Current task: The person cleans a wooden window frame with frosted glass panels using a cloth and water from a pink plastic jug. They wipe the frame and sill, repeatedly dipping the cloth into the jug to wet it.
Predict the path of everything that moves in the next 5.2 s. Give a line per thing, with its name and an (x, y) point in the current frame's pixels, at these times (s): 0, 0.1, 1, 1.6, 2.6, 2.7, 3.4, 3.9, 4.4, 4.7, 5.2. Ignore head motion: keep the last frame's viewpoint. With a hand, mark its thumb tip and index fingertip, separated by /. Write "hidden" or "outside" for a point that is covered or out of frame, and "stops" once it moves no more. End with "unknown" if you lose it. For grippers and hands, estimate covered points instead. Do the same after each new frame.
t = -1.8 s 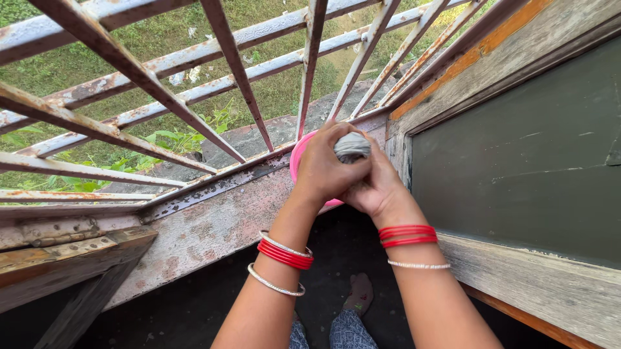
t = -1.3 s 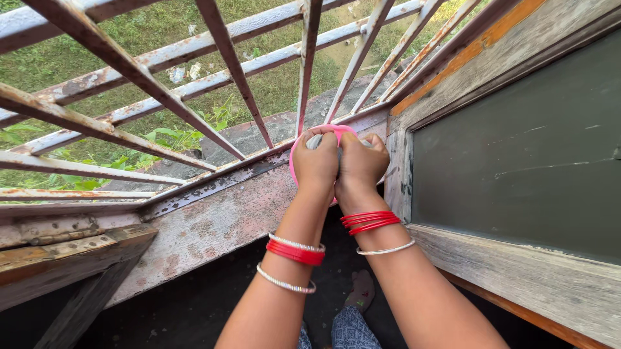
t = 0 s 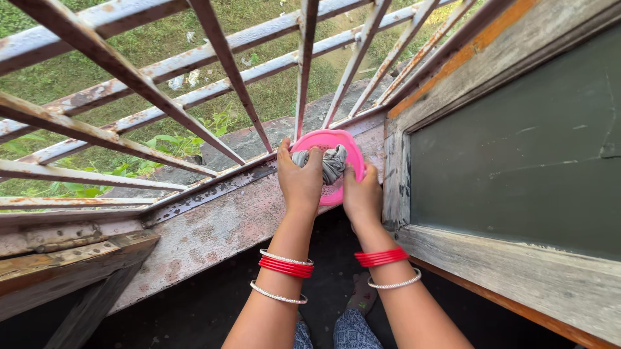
grey cloth: (323, 163) (325, 165) (353, 169) (408, 177) (525, 207) (556, 211) (565, 155) (483, 129) (447, 68) (444, 42) (446, 9)
pink plastic jug: (329, 168) (329, 168) (359, 172) (411, 179) (514, 206) (530, 204) (522, 161) (479, 145) (461, 91) (452, 75) (439, 65)
wooden window shutter with frosted glass: (514, 158) (514, 158) (514, 158) (514, 158) (514, 158) (514, 158) outside outside outside outside outside
left hand: (316, 146)/(285, 136) (317, 151)/(288, 142) (338, 145)/(315, 143) (394, 143)/(347, 139) (526, 177)/(451, 181) (558, 177)/(482, 180) (589, 126)/(524, 142) (489, 88)/(429, 102) (444, 25)/(373, 26) (432, 10)/(371, 9) outside
right hand: (350, 167)/(362, 166) (350, 167)/(357, 170) (396, 179)/(396, 167) (462, 183)/(457, 166) (569, 196)/(556, 180) (589, 196)/(576, 181) (573, 160)/(554, 146) (528, 138)/(512, 125) (512, 89)/(503, 79) (494, 71)/(488, 63) (471, 68)/(465, 59)

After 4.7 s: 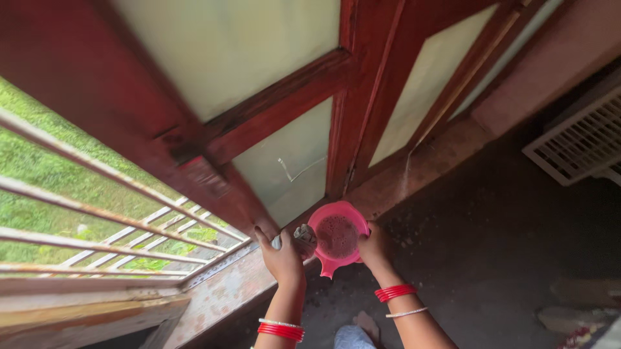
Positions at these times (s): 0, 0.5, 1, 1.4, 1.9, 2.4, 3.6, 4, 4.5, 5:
grey cloth: (300, 240) (302, 217) (304, 215) (301, 220) (297, 225) (305, 172) hidden hidden hidden hidden
pink plastic jug: (338, 235) (348, 211) (344, 209) (344, 211) (352, 233) (352, 233) hidden hidden hidden hidden
wooden window shutter with frosted glass: (267, 107) (229, 123) (214, 122) (215, 126) (235, 59) (235, 59) outside hidden hidden hidden
left hand: (284, 229)/(254, 226) (288, 214)/(254, 214) (292, 214)/(254, 216) (288, 219)/(256, 224) (282, 209)/(278, 211) (250, 168)/(220, 96) unknown
right hand: (362, 233)/(361, 225) (368, 214)/(366, 205) (358, 211)/(359, 203) (352, 206)/(362, 186) (314, 238)/(296, 198) (292, 204)/(310, 143) unknown

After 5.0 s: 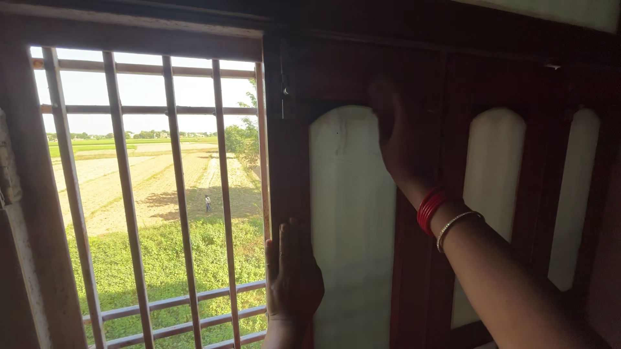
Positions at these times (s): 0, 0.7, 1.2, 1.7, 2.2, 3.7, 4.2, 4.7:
grey cloth: (383, 105) (313, 157) (328, 234) (323, 218) (336, 276) (372, 252) (324, 250) (369, 315)
left hand: (306, 257)/(298, 224) (321, 265)/(294, 227) (327, 266)/(297, 226) (330, 267)/(299, 227) (327, 269)/(300, 232) (318, 269)/(301, 234) (322, 274)/(300, 234) (321, 279)/(306, 240)
right hand: (375, 114)/(378, 81) (325, 177)/(312, 141) (340, 249)/(328, 225) (334, 238)/(325, 207) (359, 277)/(328, 271) (380, 267)/(363, 241) (325, 271)/(315, 247) (376, 318)/(360, 306)

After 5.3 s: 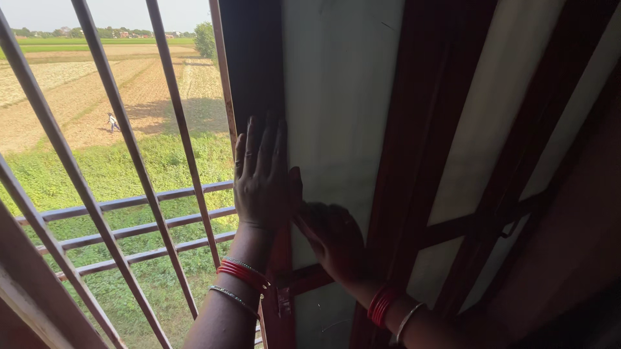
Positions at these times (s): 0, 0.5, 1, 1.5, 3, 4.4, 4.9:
grey cloth: (310, 215) (321, 280) (363, 266) (318, 266) (306, 294) (285, 308) (259, 298)
wooden window shutter with frosted glass: (19, 325) (19, 325) (19, 325) (19, 325) (19, 325) outside outside
left hand: (294, 164)/(279, 121) (282, 165)/(272, 129) (287, 253)/(273, 226) (287, 262)/(273, 236) (235, 288)/(220, 266) outside outside
right hand: (311, 234)/(293, 209) (333, 290)/(314, 276) (357, 281)/(363, 244) (326, 290)/(322, 258) (306, 299)/(314, 270) (284, 316)/(296, 282) (260, 308)/(269, 273)

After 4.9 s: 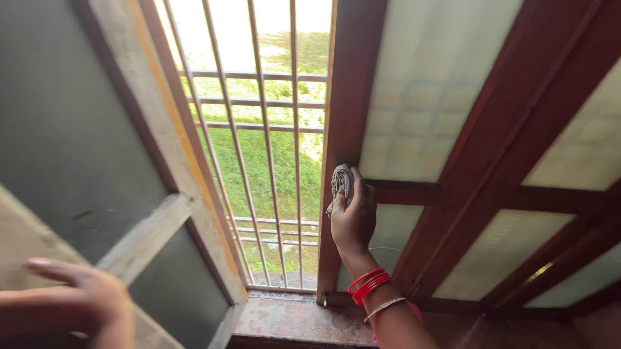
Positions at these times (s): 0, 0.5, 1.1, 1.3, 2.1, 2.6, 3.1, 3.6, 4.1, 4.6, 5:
grey cloth: (341, 185) (359, 194) (389, 193) (385, 202) (399, 212) (410, 217) (419, 219) (412, 218) (413, 226) (413, 225) (411, 220)
wooden window shutter with frosted glass: (412, 131) (412, 131) (412, 131) (412, 131) (545, 104) (570, 100) (584, 99) (577, 98) (560, 99) (538, 109) (530, 111)
wooden window shutter with frosted glass: (112, 208) (239, 163) (360, 140) (368, 117) (374, 93) (395, 88) (390, 86) (399, 84) (403, 85) (395, 92) (400, 92)
left hand: (90, 249)/(52, 250) (269, 250)/(245, 244) (379, 210)/(363, 188) (388, 196)/(375, 173) (393, 183)/(381, 161) (390, 179)/(394, 154) (380, 182)/(401, 145) (397, 181)/(402, 151) (400, 186)/(386, 172) (402, 199)/(383, 173) (398, 197)/(384, 173)
right hand: (339, 193)/(355, 169) (357, 197)/(363, 173) (387, 196)/(396, 174) (385, 201)/(388, 179) (397, 213)/(396, 192) (418, 221)/(409, 196) (418, 215)/(416, 196) (411, 215)/(411, 195) (414, 224)/(414, 204) (421, 228)/(424, 207) (417, 225)/(431, 201)

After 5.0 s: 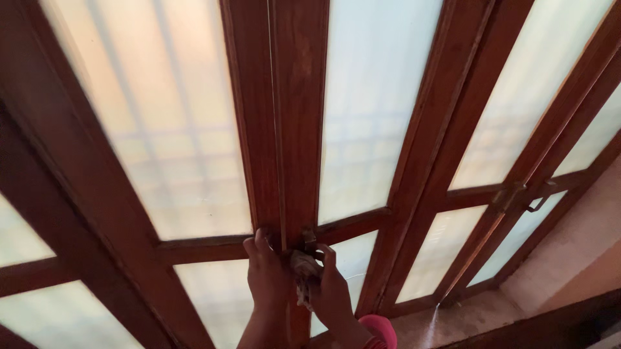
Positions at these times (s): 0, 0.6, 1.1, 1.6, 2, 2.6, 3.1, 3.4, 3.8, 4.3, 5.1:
grey cloth: (305, 273) (307, 275) (304, 274) (302, 246) (311, 139) (308, 77) (314, 80) (316, 81) (313, 79) (334, 71) outside
wooden window shutter with frosted glass: (364, 155) (370, 155) (392, 107) (392, 107) (392, 107) (390, 82) (403, 71) (397, 75) (397, 67) (386, 74) (386, 74)
wooden window shutter with frosted glass: (184, 170) (205, 166) (160, 102) (160, 102) (160, 102) (144, 65) (145, 65) (146, 68) (139, 52) stops
left hand: (284, 251)/(262, 228) (286, 255)/(267, 242) (284, 251)/(270, 241) (289, 216)/(271, 185) (289, 112)/(281, 56) (288, 60)/(271, 0) (306, 63)/(280, 2) (303, 62)/(281, 2) (314, 61)/(280, 4) (297, 61)/(288, 6) (288, 68)/(298, 18)
right hand: (312, 276)/(321, 246) (304, 274)/(319, 250) (306, 269)/(320, 246) (294, 239)/(296, 222) (320, 154)/(311, 128) (297, 47)/outside (305, 33)/outside (302, 32)/outside (305, 37)/outside (314, 32)/outside outside

